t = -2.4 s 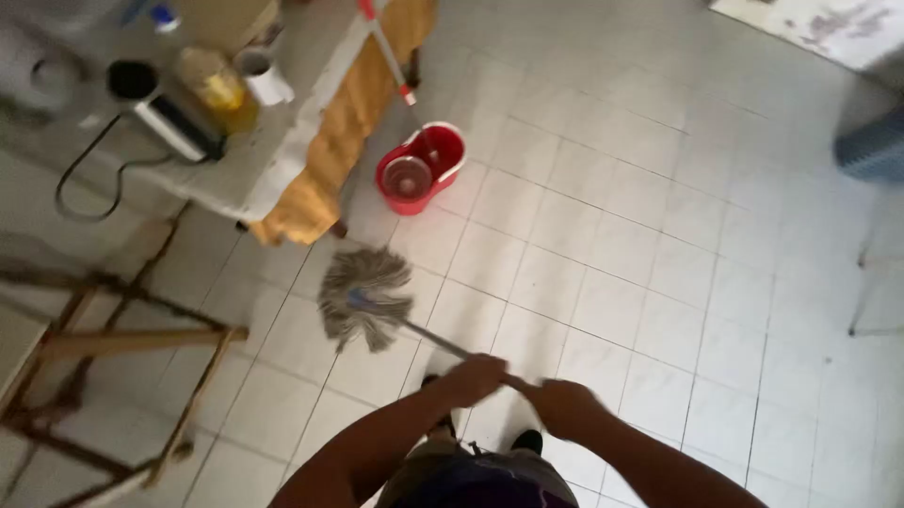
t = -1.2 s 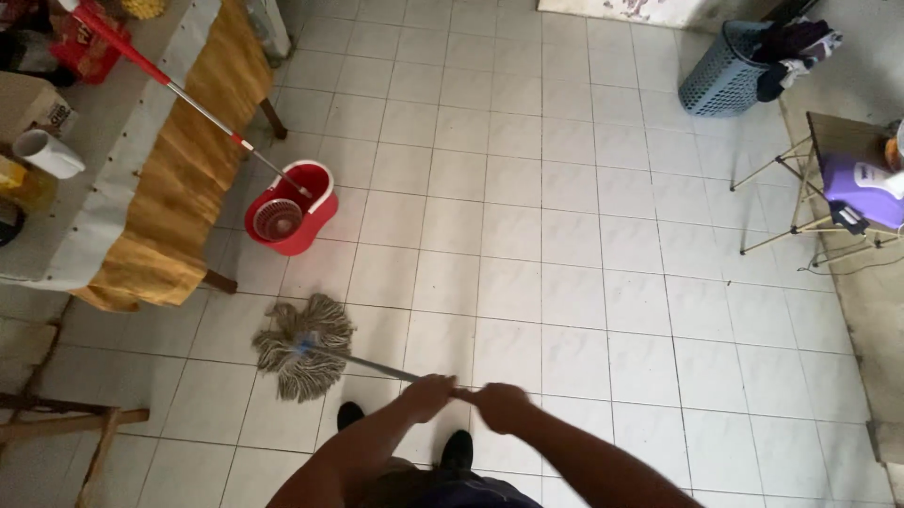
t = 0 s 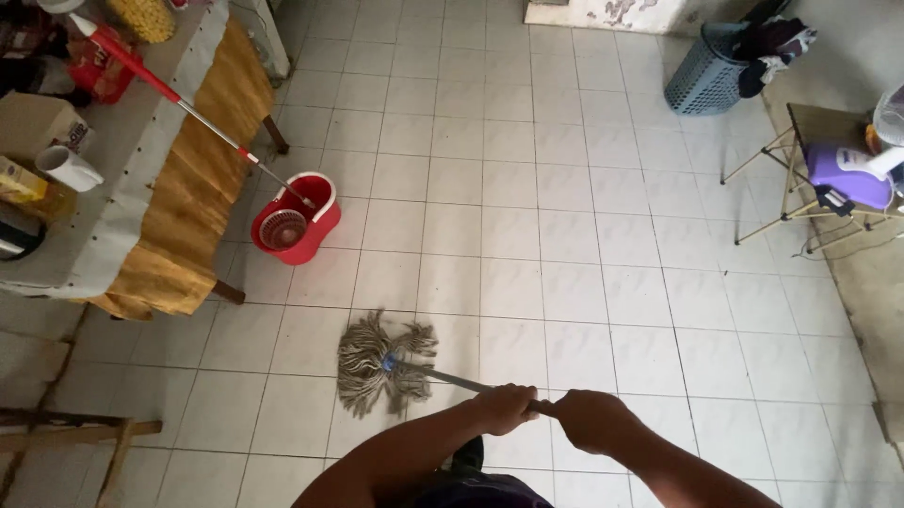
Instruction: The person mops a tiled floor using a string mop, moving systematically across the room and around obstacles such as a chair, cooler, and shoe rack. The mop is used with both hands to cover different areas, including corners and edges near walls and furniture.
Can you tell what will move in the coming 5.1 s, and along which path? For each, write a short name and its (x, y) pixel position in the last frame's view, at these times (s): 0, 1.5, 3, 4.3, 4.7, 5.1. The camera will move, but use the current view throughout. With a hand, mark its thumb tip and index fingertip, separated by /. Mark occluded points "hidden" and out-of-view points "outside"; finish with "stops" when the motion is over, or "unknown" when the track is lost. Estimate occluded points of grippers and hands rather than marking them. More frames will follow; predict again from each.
string mop with grey handle: (424, 371) (322, 409) (392, 405) (437, 418) (405, 365) (449, 354)
left hand: (536, 414)/(527, 410) (455, 472)/(438, 479) (491, 485)/(490, 465) outside (504, 438)/(498, 441) (539, 432)/(533, 427)
right hand: (568, 418)/(530, 405) (469, 498)/(439, 468) outside/(500, 480) outside (533, 481)/(505, 436) (579, 455)/(558, 423)

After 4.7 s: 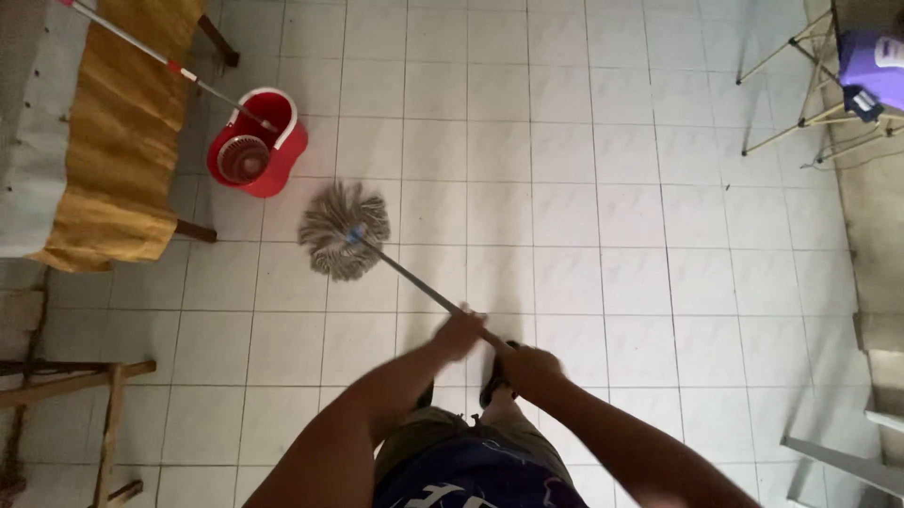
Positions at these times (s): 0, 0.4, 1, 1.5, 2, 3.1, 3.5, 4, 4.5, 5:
string mop with grey handle: (386, 258) (430, 248) (501, 222) (442, 169) (486, 173) (466, 247) (478, 254) (570, 422) (570, 302) (621, 339)
left hand: (484, 331)/(478, 333) (518, 326)/(513, 321) (592, 313)/(584, 307) (513, 251)/(510, 248) (540, 286)/(535, 281) (460, 377)/(472, 381) (460, 369)/(482, 370) outside (532, 393)/(543, 406) (568, 434)/(573, 437)
right hand: (506, 368)/(482, 327) (553, 346)/(535, 317) (630, 331)/(613, 302) (549, 263)/(529, 234) (572, 308)/(564, 284) (473, 436)/(474, 435) (464, 426)/(472, 420) outside (537, 468)/(543, 466) (567, 482)/(571, 488)

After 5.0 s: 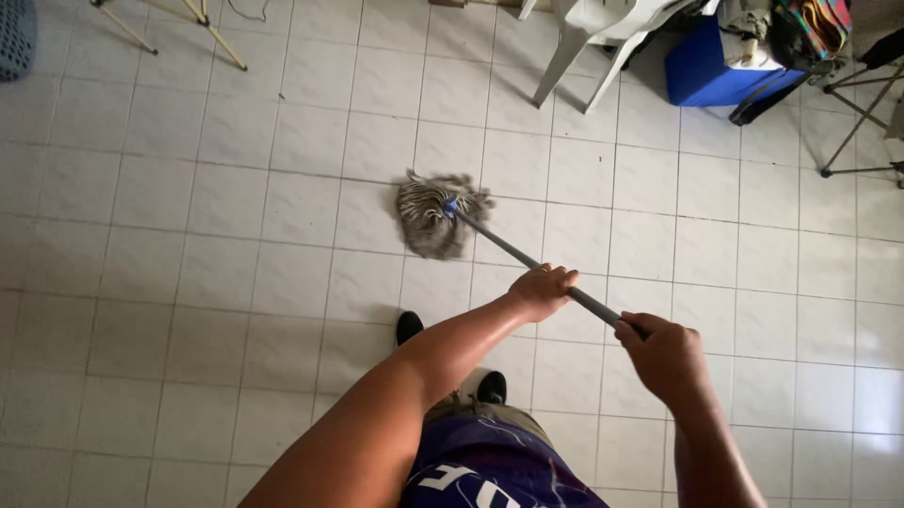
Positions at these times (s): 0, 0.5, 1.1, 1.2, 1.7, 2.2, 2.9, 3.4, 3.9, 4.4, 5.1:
string mop with grey handle: (483, 231) (313, 255) (349, 263) (333, 252) (467, 209) (395, 179) (391, 162) (449, 160) (368, 100) (327, 66) (409, 52)
left hand: (569, 292)/(571, 285) (413, 270)/(416, 261) (432, 294)/(423, 295) (417, 284)/(410, 285) (540, 241)/(533, 237) (453, 229)/(457, 220) (445, 220)/(455, 210) (526, 231)/(530, 227) (448, 167)/(456, 169) (397, 141)/(405, 136) (475, 138)/(480, 122)
right hand: (616, 331)/(620, 322) (448, 289)/(444, 276) (460, 315)/(452, 317) (447, 305)/(440, 302) (592, 247)/(590, 249) (517, 243)/(509, 244) (517, 228)/(490, 207) (601, 252)/(587, 258) (492, 176)/(481, 178) (434, 169)/(430, 163) (500, 162)/(498, 156)

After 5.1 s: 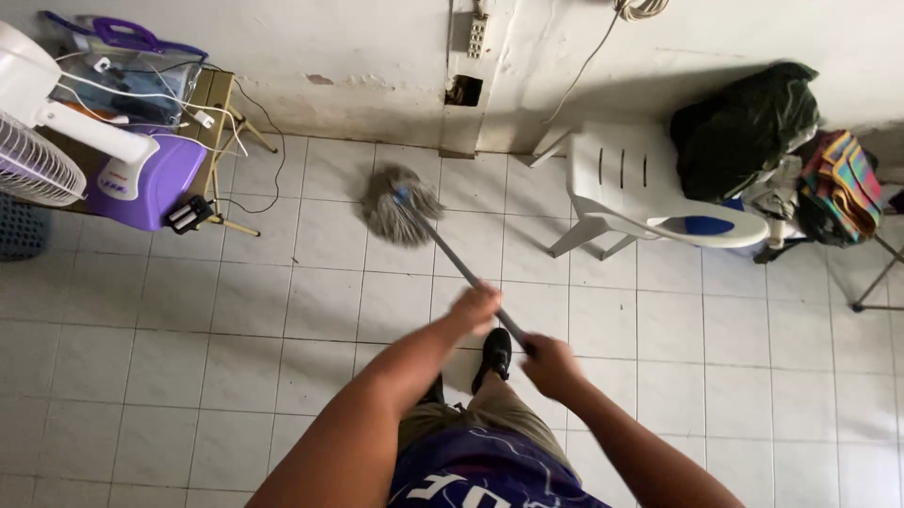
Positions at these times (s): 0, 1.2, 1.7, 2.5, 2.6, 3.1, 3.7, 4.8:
string mop with grey handle: (427, 227) (467, 228) (338, 176) (345, 177) (323, 181) (477, 197) (380, 228) (443, 280)
left hand: (492, 298)/(498, 285) (553, 304)/(549, 299) (422, 231)/(434, 227) (415, 229)/(425, 228) (406, 237)/(414, 234) (514, 283)/(514, 277) (467, 283)/(468, 278) (519, 315)/(520, 314)
right hand: (523, 364)/(520, 350) (610, 338)/(595, 334) (449, 252)/(436, 239) (438, 244)/(438, 239) (434, 247)/(433, 242) (512, 292)/(517, 301) (506, 296)/(504, 293) (581, 360)/(573, 346)

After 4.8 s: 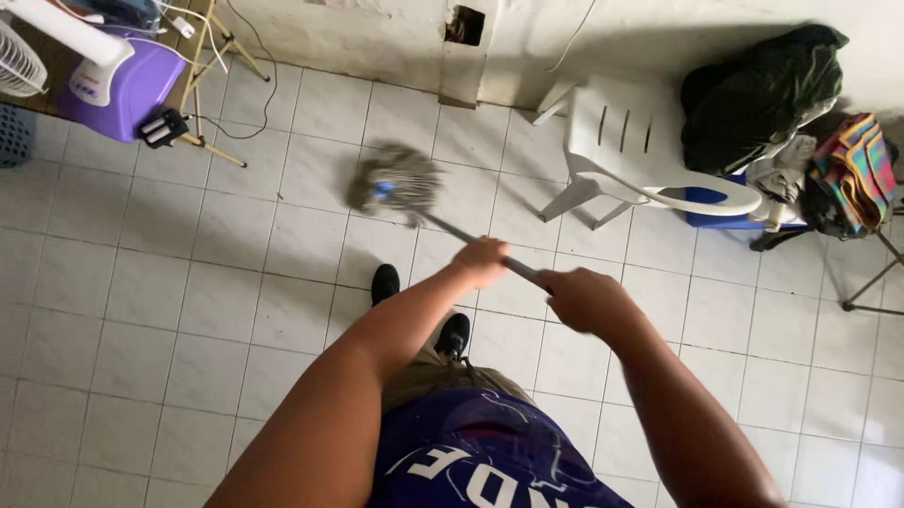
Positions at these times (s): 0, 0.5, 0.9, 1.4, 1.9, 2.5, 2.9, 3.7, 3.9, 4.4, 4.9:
string mop with grey handle: (422, 213) (493, 231) (409, 244) (338, 232) (280, 254) (398, 315) (375, 283) (492, 349) (508, 368) (546, 417) (524, 342)
left hand: (500, 261)/(501, 262) (593, 300)/(588, 294) (495, 281)/(496, 279) (445, 272)/(451, 264) (380, 283)/(379, 277) (466, 384)/(461, 374) (435, 346)/(434, 334) (515, 417)/(517, 405) (525, 440)/(531, 434) (549, 488)/(553, 480) (531, 422)/(531, 416)
right hand: (552, 301)/(546, 287) (646, 344)/(652, 340) (555, 308)/(559, 302) (493, 307)/(496, 304) (394, 293)/(411, 293) (478, 442)/(484, 444) (460, 410)/(464, 407) (549, 505)/(549, 499) outside outside outside

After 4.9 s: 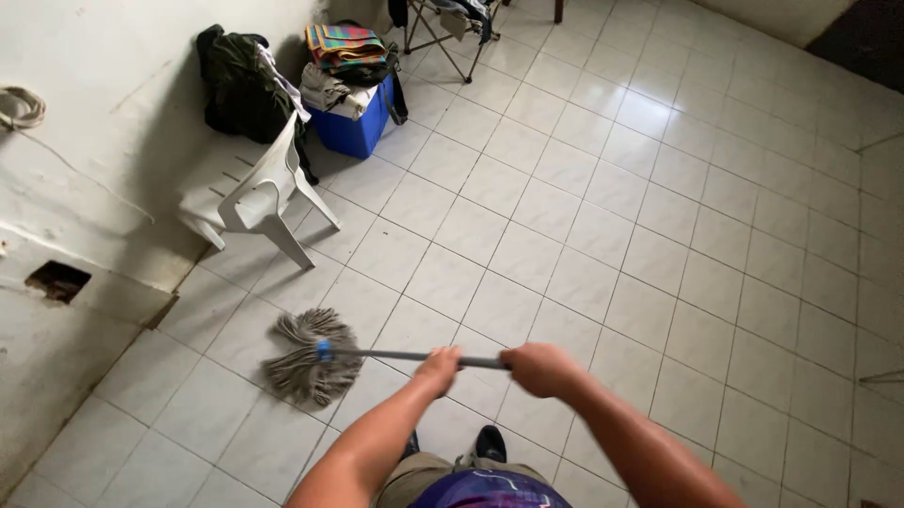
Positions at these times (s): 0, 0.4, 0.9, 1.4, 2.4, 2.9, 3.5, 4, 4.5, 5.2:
string mop with grey handle: (367, 353) (396, 332) (317, 350) (361, 323) (501, 288) (538, 293) (516, 268) (410, 223) (449, 228) (462, 191)
left hand: (461, 366)/(457, 364) (485, 353)/(476, 345) (418, 367)/(416, 370) (443, 344)/(439, 351) (561, 318)/(555, 324) (583, 350)/(585, 345) (578, 317)/(579, 326) (460, 281)/(464, 275) (506, 288)/(501, 283) (523, 227)/(521, 238)
right hand: (516, 374)/(514, 373) (520, 366)/(523, 365) (461, 373)/(462, 372) (469, 360)/(477, 359) (611, 346)/(609, 348) (653, 376)/(654, 384) (653, 344)/(652, 349) (510, 296)/(505, 286) (551, 272)/(551, 282) (581, 228)/(575, 226)

